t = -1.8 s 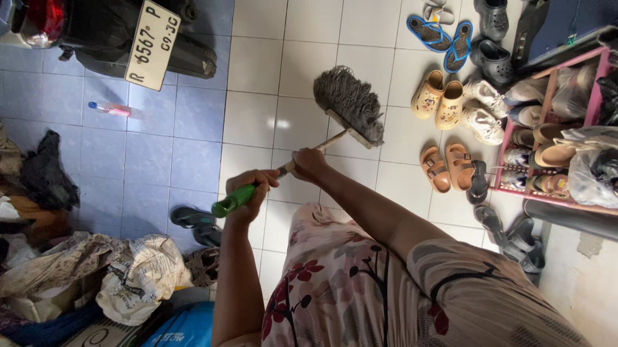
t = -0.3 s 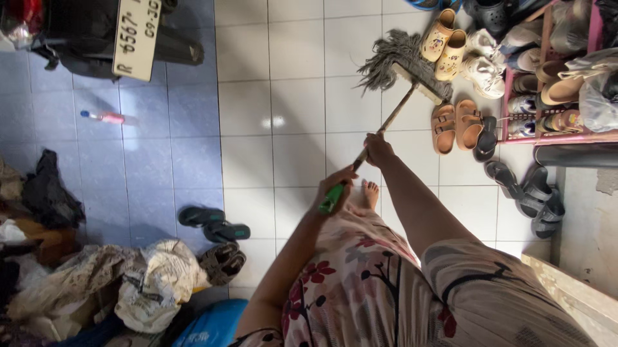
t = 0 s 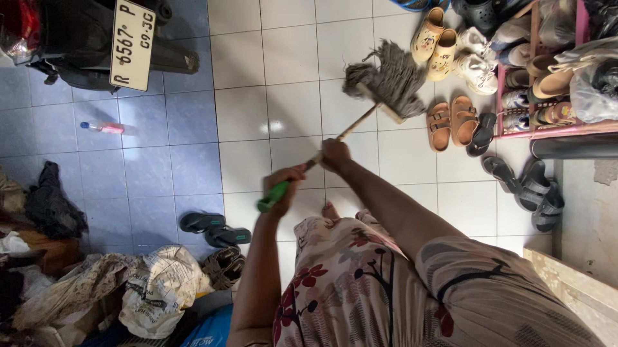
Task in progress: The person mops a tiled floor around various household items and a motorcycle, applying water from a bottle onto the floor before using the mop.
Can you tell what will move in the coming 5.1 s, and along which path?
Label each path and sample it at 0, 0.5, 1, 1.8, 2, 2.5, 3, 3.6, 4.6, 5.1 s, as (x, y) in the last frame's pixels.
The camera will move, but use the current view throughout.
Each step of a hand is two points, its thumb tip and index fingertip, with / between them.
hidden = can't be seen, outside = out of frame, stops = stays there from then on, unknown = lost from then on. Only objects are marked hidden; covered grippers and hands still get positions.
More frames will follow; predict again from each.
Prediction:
string mop with green grip: (348, 131) (353, 140) (363, 144) (417, 191) (391, 186) (273, 175) (277, 206) (296, 295) (293, 299) (293, 316)
tan two-strap sandal: (464, 120) (464, 120) (464, 120) (487, 123) (479, 127) (479, 127) hidden hidden hidden hidden
black flip-flop with teal strap: (202, 222) (202, 222) (202, 222) (202, 222) (202, 222) (202, 222) (202, 222) (202, 222) (202, 222) outside
black flip-flop with teal strap: (228, 236) (228, 236) (228, 236) (228, 236) (228, 236) (228, 236) (228, 236) (228, 236) outside outside
left hand: (299, 177)/(302, 180) (292, 174)/(296, 179) (310, 183)/(312, 188) (359, 202)/(362, 206) (335, 199)/(338, 203) (242, 239)/(244, 233) (279, 283)/(278, 279) outside outside outside
right hand: (321, 153)/(326, 149) (324, 157)/(328, 155) (333, 163)/(337, 158) (381, 190)/(383, 189) (357, 184)/(361, 183) (267, 189)/(269, 188) (286, 219)/(287, 215) (324, 290)/(323, 290) (322, 289)/(319, 285) (324, 306)/(320, 298)

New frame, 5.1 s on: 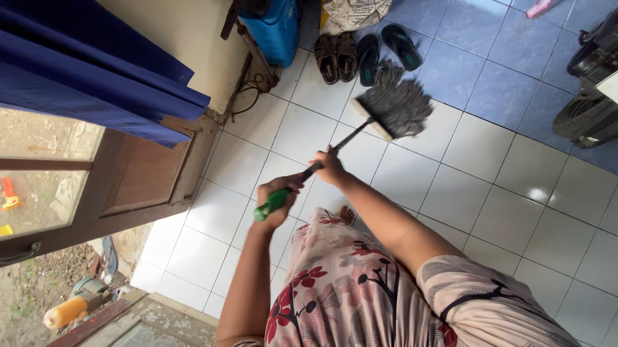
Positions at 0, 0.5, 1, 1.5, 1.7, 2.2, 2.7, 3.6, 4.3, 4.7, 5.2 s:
string mop with green grip: (340, 146) (300, 138) (334, 100) (315, 98) (326, 87) (377, 63) (326, 70) (384, 57) (308, 94) (270, 125) (312, 124)
black flip-flop with teal strap: (402, 47) (385, 32) (371, 9) outside outside outside outside stops
black flip-flop with teal strap: (368, 60) (350, 45) (348, 11) (352, 1) (352, 1) outside (400, 18) stops
dark brown strapped sandal: (347, 56) (347, 56) (327, 14) (324, 3) outside outside outside outside (307, 23) (270, 51) (274, 55)
dark brown strapped sandal: (326, 59) (326, 59) (326, 59) (326, 59) (326, 59) (326, 59) (326, 59) (326, 59) (300, 42) (286, 50) (286, 50)
left hand: (294, 194)/(298, 191) (244, 185)/(246, 186) (294, 139)/(297, 136) (262, 121)/(268, 118) (278, 126)/(283, 121) (347, 104)/(352, 100) (287, 95)/(292, 90) (361, 107)/(366, 102) (253, 117)/(257, 115) (204, 162)/(208, 160) (246, 151)/(250, 149)
right hand: (309, 164)/(316, 163) (282, 165)/(282, 161) (320, 125)/(322, 124) (296, 115)/(299, 117) (307, 112)/(310, 114) (355, 97)/(360, 95) (302, 100)/(309, 103) (365, 95)/(369, 93) (291, 121)/(295, 122) (258, 147)/(262, 147) (299, 141)/(303, 142)

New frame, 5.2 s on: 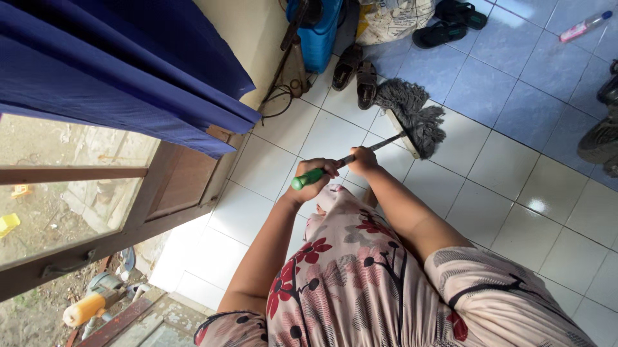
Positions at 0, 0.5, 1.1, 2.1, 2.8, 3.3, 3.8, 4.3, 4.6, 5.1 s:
string mop with green grip: (377, 147) (294, 148) (316, 153) (329, 226) (460, 169) (424, 168) (366, 187) (447, 230) (449, 251) (404, 226)
dark brown strapped sandal: (366, 85) (330, 92) (334, 98) (359, 77) stops
left hand: (325, 174)/(330, 174) (251, 198)/(253, 197) (296, 219)/(299, 219) (275, 291)/(278, 293) (442, 222)/(441, 219) (382, 199)/(387, 194) (301, 180)/(307, 182) (395, 234)/(401, 235) (400, 244)/(408, 247) (369, 194)/(374, 198)
right hand: (349, 157)/(352, 159) (276, 165)/(279, 164) (310, 175)/(311, 173) (299, 237)/(301, 237) (422, 181)/(425, 181) (369, 170)/(381, 174) (319, 175)/(320, 175) (403, 214)/(406, 213) (402, 223)/(413, 228) (358, 188)/(361, 189)

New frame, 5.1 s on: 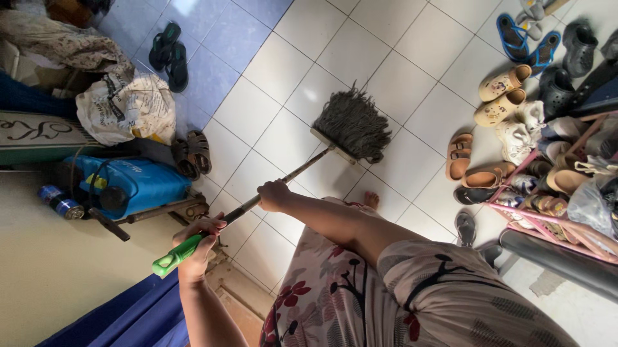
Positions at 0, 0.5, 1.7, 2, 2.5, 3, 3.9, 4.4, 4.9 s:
string mop with green grip: (293, 175) (385, 139) (360, 185) (403, 203) (360, 186) (368, 196) (441, 214) (366, 199) (385, 229)
tan two-strap sandal: (459, 156) (459, 156) (446, 183) (460, 190) (422, 210) (430, 222) (494, 289) (494, 289) (496, 273)
left hand: (212, 235)/(216, 231) (332, 182)/(338, 176) (290, 181)/(294, 182) (343, 214)/(343, 217) (297, 197)/(301, 199) (302, 186)/(305, 191) (354, 238)/(353, 241) (306, 198)/(307, 202) (325, 217)/(327, 219)
right hand: (262, 202)/(266, 197) (354, 162)/(356, 156) (322, 176)/(328, 177) (366, 196)/(369, 196) (316, 172)/(321, 173) (328, 181)/(333, 182) (392, 183)/(397, 186) (325, 177)/(329, 177) (348, 207)/(352, 208)

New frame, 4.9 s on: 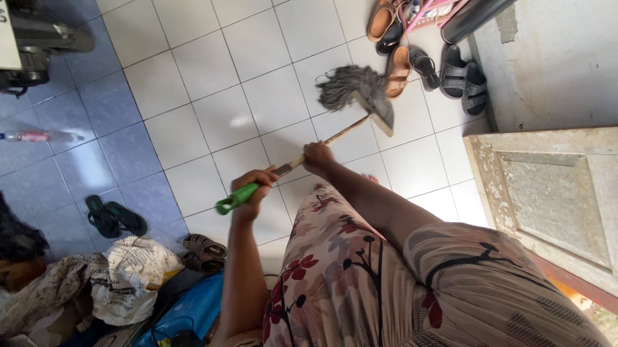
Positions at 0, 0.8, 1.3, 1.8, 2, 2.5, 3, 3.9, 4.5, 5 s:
string mop with green grip: (330, 140) (350, 152) (423, 153) (337, 180) (276, 210) (247, 247) (323, 208) (224, 276) (292, 230) (310, 237)
tan two-strap sandal: (398, 70) (413, 61) stops
left hand: (265, 186)/(268, 185) (306, 199)/(310, 202) (376, 191)/(380, 192) (301, 249)/(302, 249) (256, 298)/(257, 299) (228, 340)/(227, 338) (297, 265)/(295, 265) outside (305, 311)/(304, 306) (347, 303)/(345, 300)
right hand: (305, 158)/(309, 155) (311, 169)/(313, 167) (388, 161)/(390, 159) (315, 191)/(313, 188) (271, 224)/(269, 220) (253, 250)/(252, 247) (315, 213)/(315, 209) (252, 270)/(252, 268) (305, 230)/(306, 225) (320, 230)/(319, 228)

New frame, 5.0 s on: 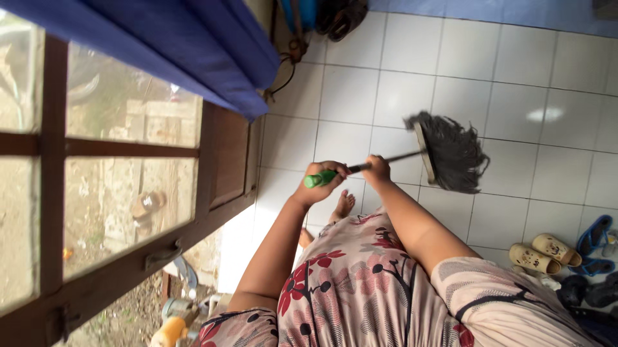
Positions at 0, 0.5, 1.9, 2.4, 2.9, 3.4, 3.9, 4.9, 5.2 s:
string mop with green grip: (391, 160) (269, 176) (277, 222) (303, 234) (409, 209) (363, 206) (316, 230) (324, 255) (333, 264)
left hand: (342, 176)/(344, 175) (222, 237)/(222, 238) (249, 300)/(246, 298) (252, 288)/(253, 291) (364, 244)/(366, 243) (307, 243)/(312, 241) (239, 236)/(244, 241) (269, 297)/(275, 298) (283, 282)/(283, 284)
right hand: (364, 162)/(365, 162) (258, 190)/(260, 188) (266, 230)/(264, 230) (277, 234)/(281, 233) (377, 207)/(379, 207) (322, 196)/(329, 200) (280, 209)/(283, 211) (282, 227)/(285, 228) (293, 232)/(296, 234)

